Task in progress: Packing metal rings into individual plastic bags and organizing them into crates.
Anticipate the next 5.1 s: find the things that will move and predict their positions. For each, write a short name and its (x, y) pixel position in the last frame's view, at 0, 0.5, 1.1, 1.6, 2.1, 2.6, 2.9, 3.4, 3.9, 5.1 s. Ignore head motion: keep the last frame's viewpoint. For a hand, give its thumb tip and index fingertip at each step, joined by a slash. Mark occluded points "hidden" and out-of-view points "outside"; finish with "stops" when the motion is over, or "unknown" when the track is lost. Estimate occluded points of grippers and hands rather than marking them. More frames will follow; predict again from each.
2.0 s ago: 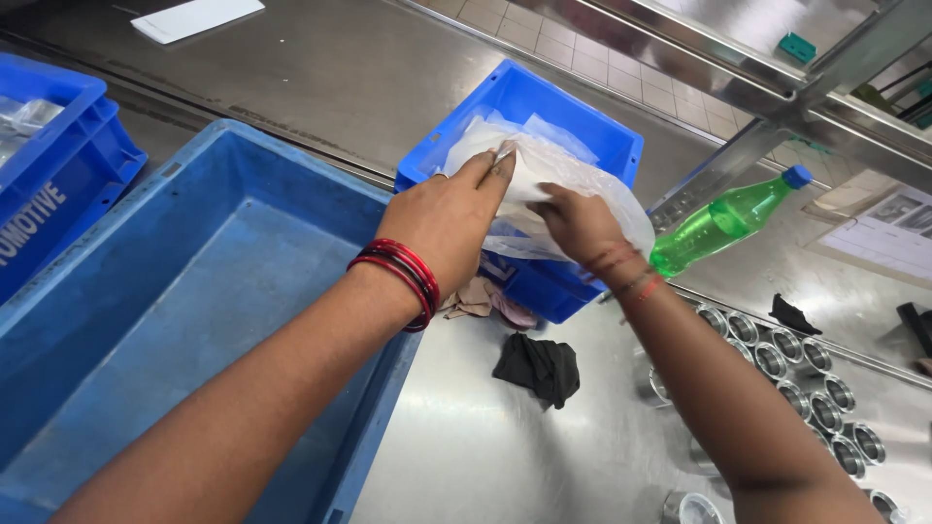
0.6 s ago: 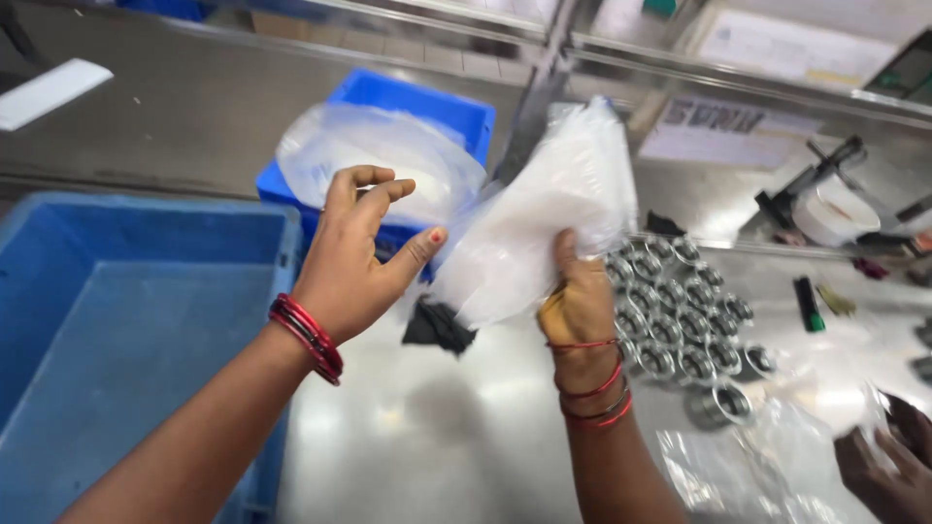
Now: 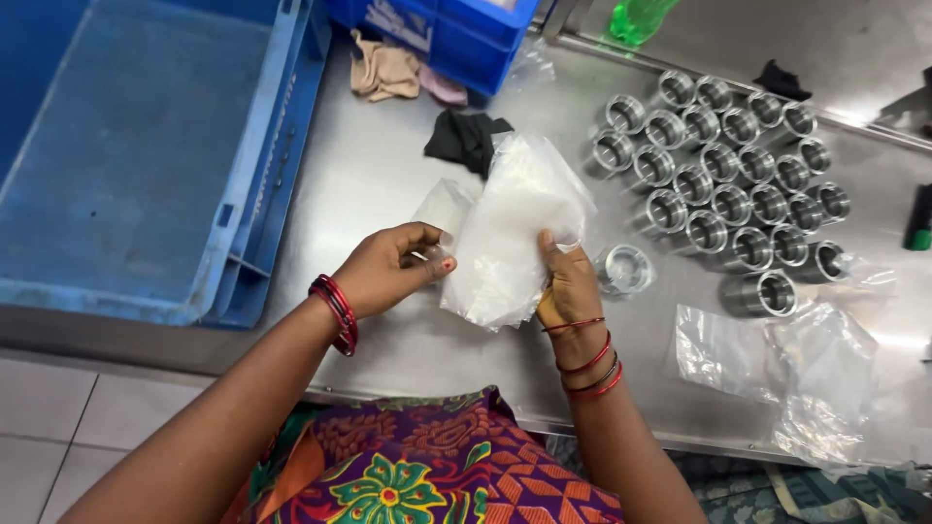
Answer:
stack of small clear plastic bags: (513, 230) (477, 236) (469, 244) (451, 235) (447, 227) (441, 226) (448, 227) (449, 233) (438, 228) (445, 238)
left hand: (451, 261)/(445, 238) (472, 238)/(464, 233) (463, 244)/(458, 235) (454, 227)/(449, 219) (446, 216)/(440, 208) (441, 216)/(437, 210) (444, 217)/(439, 210) (436, 210)/(438, 206) (423, 205)/(429, 198) (423, 201)/(422, 206)
right hand: (544, 233)/(536, 216) (512, 237)/(504, 218) (512, 234)/(497, 217) (472, 281)/(483, 239) (466, 299)/(483, 281) (477, 280)/(483, 275) (521, 250)/(513, 252) (515, 222)/(530, 196) (449, 261)/(443, 230) (536, 287)/(540, 266)

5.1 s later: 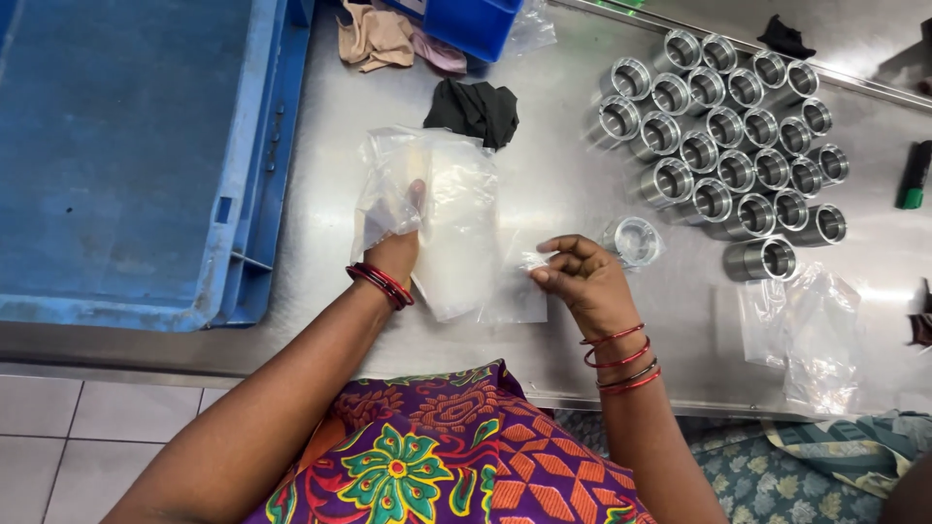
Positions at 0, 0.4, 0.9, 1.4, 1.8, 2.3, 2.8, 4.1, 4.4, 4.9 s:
stack of small clear plastic bags: (444, 221) (449, 217) (447, 215) (447, 217) (448, 223) (450, 233) (451, 237) (454, 263) (464, 257) (465, 231)
single small clear plastic bag: hidden hidden hidden hidden hidden hidden hidden hidden (404, 232) (401, 257)
left hand: (419, 184)/(418, 188) (421, 184)/(413, 185) (429, 189)/(423, 178) (437, 192)/(431, 178) (440, 189)/(445, 200) (444, 197)/(442, 201) (444, 195)/(442, 201) (427, 259)/(428, 262) (460, 227)/(456, 213) (445, 215)/(448, 215)
right hand: (541, 271)/(544, 248) (562, 261)/(567, 248) (550, 230)/(545, 221) (505, 181)/(497, 183) (476, 192)/(485, 149) (482, 218)/(488, 206) (494, 318)/(478, 297) (475, 248)/(467, 201) (477, 244)/(460, 177) (500, 193)/(519, 143)

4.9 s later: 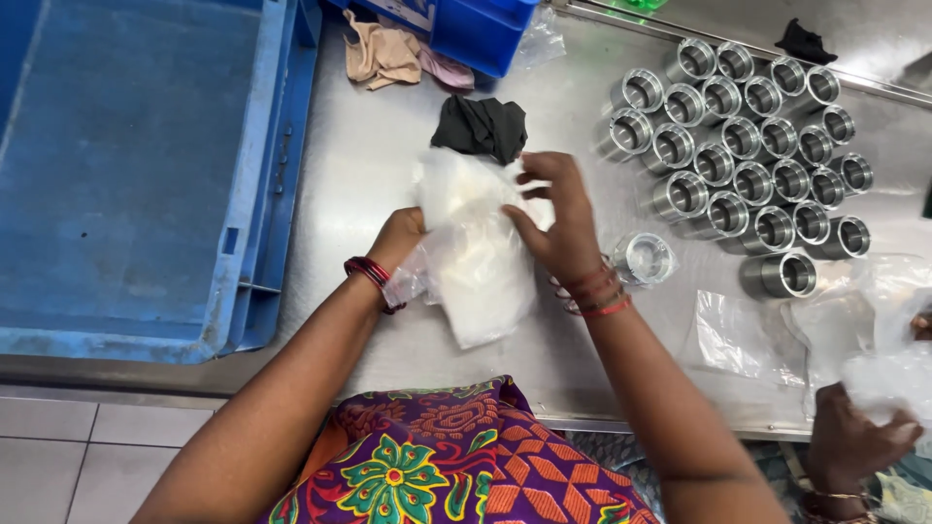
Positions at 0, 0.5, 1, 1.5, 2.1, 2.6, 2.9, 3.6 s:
stack of small clear plastic bags: (475, 247) (491, 221) (505, 187) (541, 163) (601, 158) (500, 215) (489, 236) (505, 254)
single small clear plastic bag: (412, 274) (439, 268) (473, 258) (518, 283) (460, 234) (506, 274) (495, 291) (486, 242)
left hand: (455, 231)/(458, 231) (449, 213)/(465, 207) (477, 230)/(496, 233) (502, 293)/(503, 282) (454, 206)/(471, 205) (521, 262)/(535, 240) (519, 271)/(529, 260) (495, 193)/(485, 202)
right hand: (509, 210)/(526, 161) (520, 271)/(526, 238) (538, 215)/(539, 204) (567, 198)/(576, 183) (627, 188)/(642, 171) (549, 245)/(538, 229) (564, 237)/(532, 233) (533, 255)/(525, 230)

